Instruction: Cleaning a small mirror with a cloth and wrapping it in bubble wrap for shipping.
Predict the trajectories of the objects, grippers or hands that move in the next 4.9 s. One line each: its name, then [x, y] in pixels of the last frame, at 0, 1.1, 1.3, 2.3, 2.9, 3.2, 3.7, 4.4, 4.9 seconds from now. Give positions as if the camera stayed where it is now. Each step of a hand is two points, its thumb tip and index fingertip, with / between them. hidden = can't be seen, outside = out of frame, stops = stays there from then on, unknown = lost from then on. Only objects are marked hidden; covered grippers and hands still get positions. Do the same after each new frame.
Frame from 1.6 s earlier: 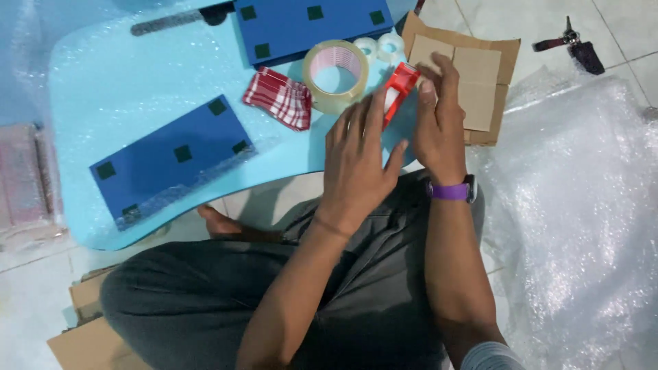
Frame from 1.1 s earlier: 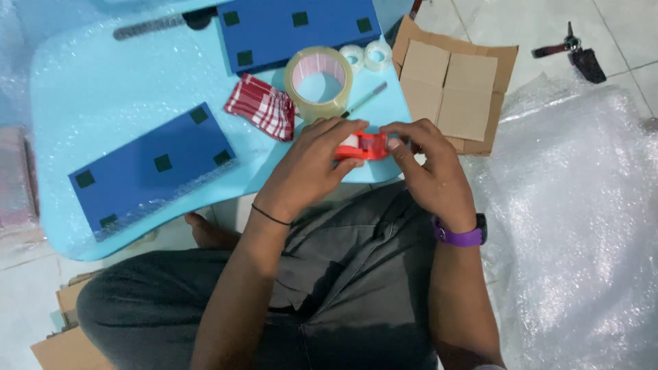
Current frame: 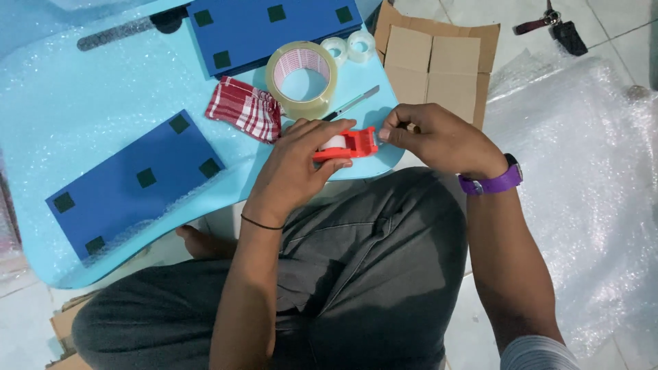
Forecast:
red tape dispenser: [344, 145] [324, 149] stops
blue-backed rectangular mirror: [136, 185] [136, 185] [136, 185] [118, 158] [133, 170] [124, 175] [134, 165] [142, 180] [126, 191]
red and white checked cloth: [245, 108] [245, 108] [245, 108] [245, 108] [245, 108] [245, 108] [245, 108] [245, 108] [219, 94]
left hand: [347, 164]/[355, 121] [214, 201]/[202, 161] [131, 229]/[98, 206] [93, 220]/[65, 202] [102, 221]/[17, 181] [102, 223]/[19, 184] [138, 249]/[112, 215] [127, 246]/[115, 226] [117, 266]/[100, 230]
right hand: [386, 127]/[388, 146] [381, 161]/[381, 148] [259, 203]/[256, 189] [131, 201]/[121, 201] [138, 192]/[131, 167] [127, 177]/[127, 164] [178, 228]/[140, 200] [211, 146]/[195, 123] [219, 102]/[215, 102]

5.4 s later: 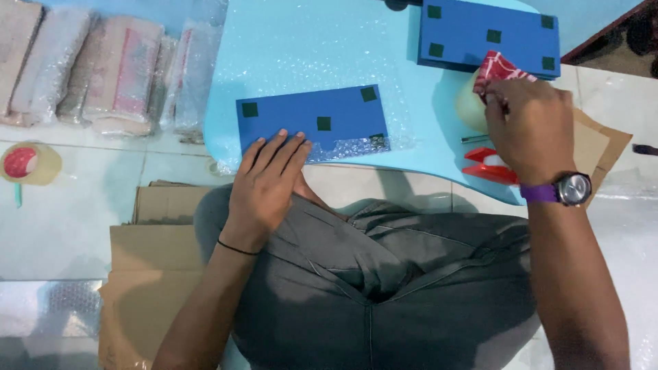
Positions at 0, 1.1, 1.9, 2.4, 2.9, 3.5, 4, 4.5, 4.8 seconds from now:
blue-backed rectangular mirror: [314, 125] [306, 140] [314, 163] [319, 167] [310, 151] [322, 178] [325, 165] [327, 161] [328, 157]
clear bubble wrap sheet: [311, 72] [300, 75] [306, 95] [314, 98] [309, 82] [313, 108] [323, 99] stops
red and white checked cloth: [501, 74] [506, 89] stops
left hand: [296, 172]/[307, 141] [245, 170]/[258, 153] [249, 109]/[247, 68] [255, 107]/[255, 66] [253, 100]/[259, 56] [300, 106]/[299, 65] [310, 87]/[308, 51] [305, 115]/[306, 103] [306, 122]/[300, 116]
right hand: [495, 99]/[488, 89] [375, 151]/[363, 132] [388, 178]/[377, 166] [389, 196]/[378, 189] [389, 153]/[382, 146] [393, 207]/[382, 198] [386, 201]/[376, 194] [381, 194]/[379, 185] [384, 192]/[379, 184]

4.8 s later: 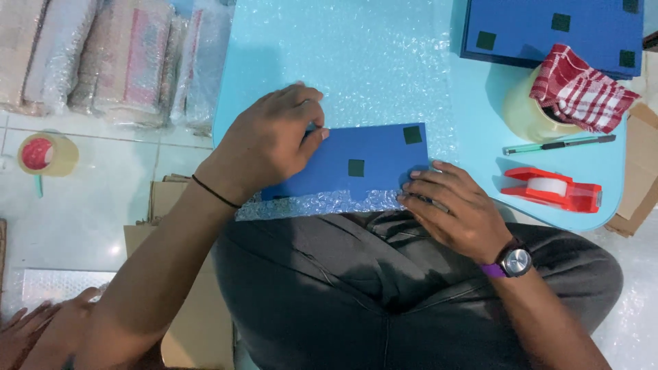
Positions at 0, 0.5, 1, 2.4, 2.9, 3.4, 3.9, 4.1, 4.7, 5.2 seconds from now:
blue-backed rectangular mirror: [347, 170] [345, 170] [343, 169] [336, 138] [339, 116] [340, 96] [338, 118] [339, 121] [338, 119] [343, 121]
clear bubble wrap sheet: [343, 98] [341, 100] [338, 99] [328, 72] [339, 64] [340, 63] [338, 75] [338, 76] [341, 72] [347, 73]
left hand: [322, 130]/[315, 124] [324, 131]/[317, 127] [323, 125]/[311, 124] [240, 154]/[240, 138] [201, 105]/[237, 99] [211, 71]/[234, 82] [249, 86]/[240, 107] [251, 95]/[220, 56] [316, 131]/[297, 80] [305, 135]/[271, 83]
right hand: [409, 207]/[404, 199] [407, 202]/[401, 198] [403, 201]/[397, 198] [425, 151]/[426, 128] [456, 107]/[442, 101] [462, 70]/[443, 72] [438, 75]/[436, 109] [430, 92]/[454, 64] [358, 131]/[381, 89] [363, 133]/[383, 90]

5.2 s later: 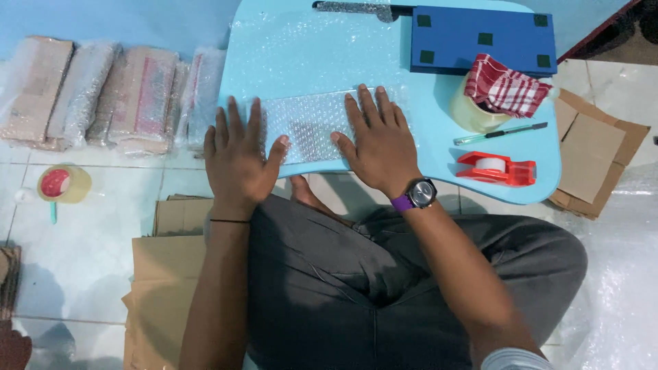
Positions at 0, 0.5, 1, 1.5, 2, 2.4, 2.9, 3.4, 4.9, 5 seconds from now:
blue-backed rectangular mirror: [319, 126] [321, 127] [321, 124] [330, 126] [328, 127] [327, 128] [321, 130] [332, 133] [319, 131] [316, 132]
clear bubble wrap sheet: [317, 87] [322, 86] [324, 86] [333, 87] [329, 90] [325, 93] [317, 94] [330, 106] [314, 102] [312, 102]
left hand: [288, 140]/[257, 102] [294, 148]/[282, 114] [301, 147]/[286, 113] [298, 139]/[279, 112] [294, 140]/[275, 114] [297, 142]/[275, 116] [294, 141]/[269, 115] [304, 132]/[285, 103] [310, 143]/[280, 107] [305, 147]/[275, 110]
right hand: [334, 133]/[350, 98] [339, 132]/[350, 97] [335, 135]/[351, 97] [349, 135]/[365, 96] [346, 138]/[362, 100] [345, 138]/[359, 100] [337, 142]/[348, 105] [335, 147]/[348, 108] [339, 147]/[359, 97] [340, 147]/[358, 96]

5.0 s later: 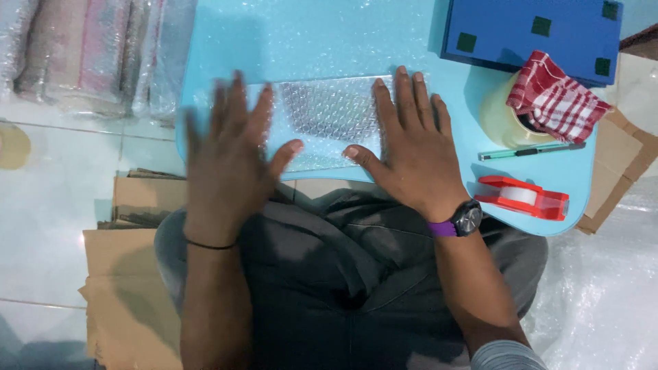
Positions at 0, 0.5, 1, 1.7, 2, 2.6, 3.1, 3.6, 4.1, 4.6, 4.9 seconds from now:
clear bubble wrap sheet: [319, 82] [313, 86] [315, 88] [318, 88] [319, 87] [318, 86] [319, 86] [321, 77] [331, 59] [328, 64] [324, 73]
left hand: [303, 144]/[267, 86] [295, 174]/[226, 91] [297, 181]/[220, 80] [289, 174]/[230, 90] [285, 181]/[231, 90] [282, 179]/[230, 89] [282, 177]/[230, 88] [274, 180]/[235, 86] [324, 176]/[293, 100] [241, 167]/[258, 123] [233, 173]/[252, 141]
right hand: [348, 149]/[382, 83] [348, 168]/[380, 89] [352, 165]/[385, 89] [355, 165]/[386, 89] [353, 166]/[385, 89] [353, 165]/[385, 89] [354, 166]/[386, 88] [356, 160]/[390, 84] [354, 160]/[389, 81] [353, 180]/[389, 91] [369, 170]/[403, 93]

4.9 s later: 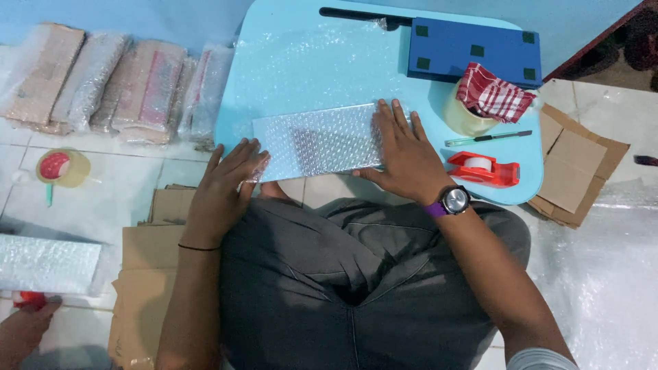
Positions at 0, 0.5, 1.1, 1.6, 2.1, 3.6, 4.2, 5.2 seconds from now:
blue-backed rectangular mirror: [321, 142] [314, 139] [314, 119] [309, 95] [303, 97] [287, 114] [300, 125] [310, 135]
clear bubble wrap sheet: [317, 101] [312, 99] [310, 82] [310, 81] [303, 92] [290, 106] [302, 115] [313, 125]
left hand: [253, 178]/[268, 150] [240, 162]/[246, 143] [216, 125]/[225, 121] [231, 114]/[233, 123] [224, 119]/[226, 124] [267, 150]/[249, 118] [266, 149]/[252, 123] [298, 109]/[290, 108]
right hand: [356, 170]/[374, 111] [382, 167]/[378, 124] [402, 112]/[395, 108] [396, 89]/[392, 95] [392, 98]/[389, 100] [318, 167]/[308, 129] [333, 174]/[318, 139] [336, 168]/[326, 140]

